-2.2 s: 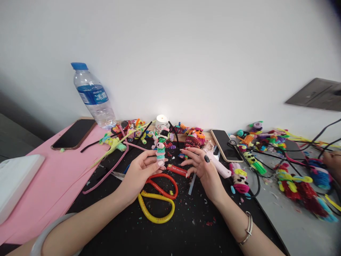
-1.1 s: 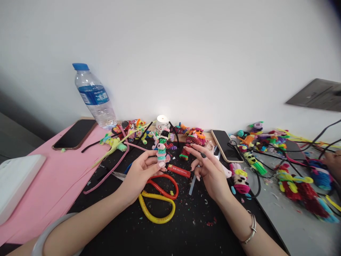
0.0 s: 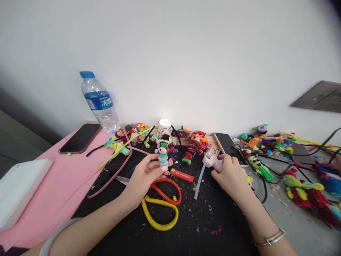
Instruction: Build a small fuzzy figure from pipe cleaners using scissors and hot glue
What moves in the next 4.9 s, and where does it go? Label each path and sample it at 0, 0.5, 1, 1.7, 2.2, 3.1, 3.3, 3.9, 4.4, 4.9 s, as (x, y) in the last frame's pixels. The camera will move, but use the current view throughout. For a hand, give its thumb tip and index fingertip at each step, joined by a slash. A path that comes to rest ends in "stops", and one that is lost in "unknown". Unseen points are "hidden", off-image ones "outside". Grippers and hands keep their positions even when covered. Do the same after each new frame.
pink and teal pipe cleaner figure: (164, 156) (163, 154) (167, 159) (168, 160) (167, 160) (166, 159) (163, 154) (158, 154) stops
pale pink hot glue gun: (214, 161) (230, 152) (201, 174) (200, 174) (200, 174) (199, 173) (209, 170) (215, 154) (210, 156) (212, 159)
left hand: (167, 166)/(164, 158) (167, 167)/(163, 158) (171, 173)/(164, 162) (171, 175)/(165, 163) (170, 173)/(164, 162) (169, 171)/(164, 161) (167, 168)/(162, 159) (162, 162)/(157, 154) stops
right hand: (217, 169)/(219, 158) (219, 158)/(219, 153) (195, 184)/(196, 182) (193, 183)/(193, 184) (194, 181)/(190, 178) (194, 181)/(193, 184) (201, 175)/(199, 178) (217, 164)/(220, 153) (214, 160)/(212, 157) (177, 162)/(177, 163)

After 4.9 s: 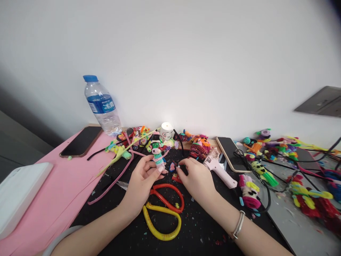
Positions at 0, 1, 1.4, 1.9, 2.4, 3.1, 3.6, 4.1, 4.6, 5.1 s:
pink and teal pipe cleaner figure: (158, 157) (159, 159) (165, 160) (173, 168) (175, 170) (176, 171) (176, 172) (173, 169) (176, 174) (175, 176)
small pink and blue pipe cleaner heart: (172, 166) (185, 177) (179, 179) (178, 178) (177, 178) (177, 176) (177, 177) (175, 172) (176, 179) (174, 180)
left hand: (163, 166)/(158, 158) (164, 167)/(160, 159) (168, 172)/(165, 163) (175, 181)/(173, 170) (176, 184)/(175, 173) (177, 185)/(175, 173) (178, 187)/(176, 176) (176, 181)/(174, 171) (178, 187)/(177, 176) (175, 182)/(176, 176)
right hand: (179, 167)/(180, 168) (189, 178)/(183, 175) (185, 183)/(179, 179) (186, 182)/(181, 179) (187, 181)/(184, 183) (187, 179)/(183, 180) (187, 181)/(181, 181) (187, 184)/(180, 174) (185, 182)/(182, 180) (183, 185)/(180, 182)

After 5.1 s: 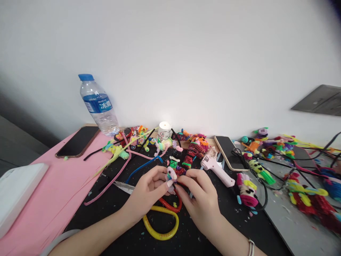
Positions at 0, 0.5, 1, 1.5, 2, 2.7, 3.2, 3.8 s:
pink and teal pipe cleaner figure: (172, 175) (168, 175) (162, 165) (163, 168) (165, 170) (173, 182) stops
small pink and blue pipe cleaner heart: (170, 179) (166, 179) (164, 169) (165, 171) (166, 173) (176, 186) stops
left hand: (173, 181)/(173, 175) (170, 178)/(169, 175) (165, 168)/(163, 166) (165, 170)/(164, 168) (166, 171)/(167, 169) (173, 188)/(170, 185) stops
right hand: (181, 184)/(177, 181) (181, 185)/(174, 178) (185, 188)/(178, 178) (185, 188)/(189, 189) (185, 184)/(192, 193) (180, 189)/(182, 191) stops

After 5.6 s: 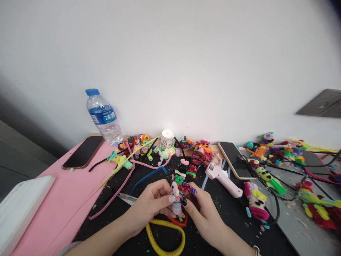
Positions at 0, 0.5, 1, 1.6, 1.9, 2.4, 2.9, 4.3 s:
pink and teal pipe cleaner figure: (177, 194) (178, 191) (167, 173) (155, 161) (158, 164) (167, 177) (172, 181) (172, 181)
small pink and blue pipe cleaner heart: (178, 198) (179, 193) (166, 178) (155, 166) (159, 170) (167, 180) (171, 183) (171, 183)
long blue pipe cleaner: (148, 176) (148, 176) (148, 176) (148, 176) (148, 176) (148, 176) (148, 176) (159, 168)
left hand: (177, 195)/(171, 197) (176, 192)/(173, 193) (171, 183)/(168, 179) (160, 169)/(158, 164) (164, 174)/(160, 169) (168, 187)/(167, 179) (161, 177)/(161, 181) (152, 173)/(159, 168)
right hand: (182, 198)/(181, 199) (184, 195)/(182, 199) (195, 188)/(193, 194) (193, 187)/(194, 191) (196, 184)/(195, 177) (195, 184)/(195, 178) (195, 185)/(194, 179) (195, 185)/(192, 180)

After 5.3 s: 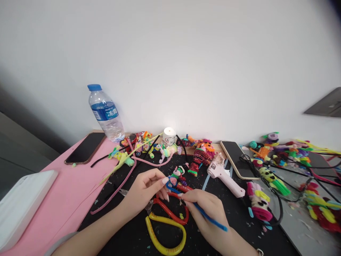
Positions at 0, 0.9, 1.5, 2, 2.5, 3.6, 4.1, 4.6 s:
long blue pipe cleaner: (196, 206) (215, 229) (219, 229) (218, 228) (211, 232) (221, 239) (221, 224) (216, 232)
left hand: (170, 179)/(167, 185) (181, 218)/(171, 224) (175, 210)/(177, 211) (176, 216)/(176, 221) (181, 208)/(180, 211) (180, 206)/(173, 218) (181, 221)/(177, 218) (172, 206)/(177, 206)
right hand: (187, 202)/(180, 203) (184, 206)/(190, 225) (184, 202)/(188, 220) (183, 202)/(191, 221) (186, 201)/(187, 214) (186, 210)/(187, 224) (185, 204)/(188, 223) (183, 207)/(188, 223)

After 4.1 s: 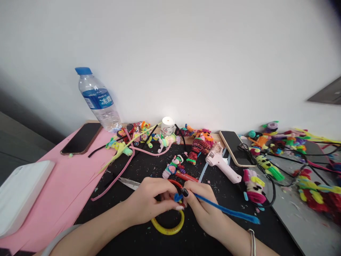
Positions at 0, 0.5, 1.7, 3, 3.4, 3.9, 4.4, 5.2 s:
long blue pipe cleaner: (218, 207) (214, 215) (207, 216) (207, 191) (207, 188) (206, 187) (209, 195) (211, 200)
left hand: (180, 205)/(176, 202) (171, 192)/(177, 192) (177, 183)/(181, 188) (186, 210)/(182, 220) (179, 197)/(181, 193) (180, 195)/(180, 198) (179, 190)/(177, 189) (178, 184)/(177, 204)
right hand: (184, 190)/(187, 207) (182, 193)/(187, 207) (181, 195)/(179, 206) (189, 193)/(187, 207) (186, 189)/(183, 199) stops

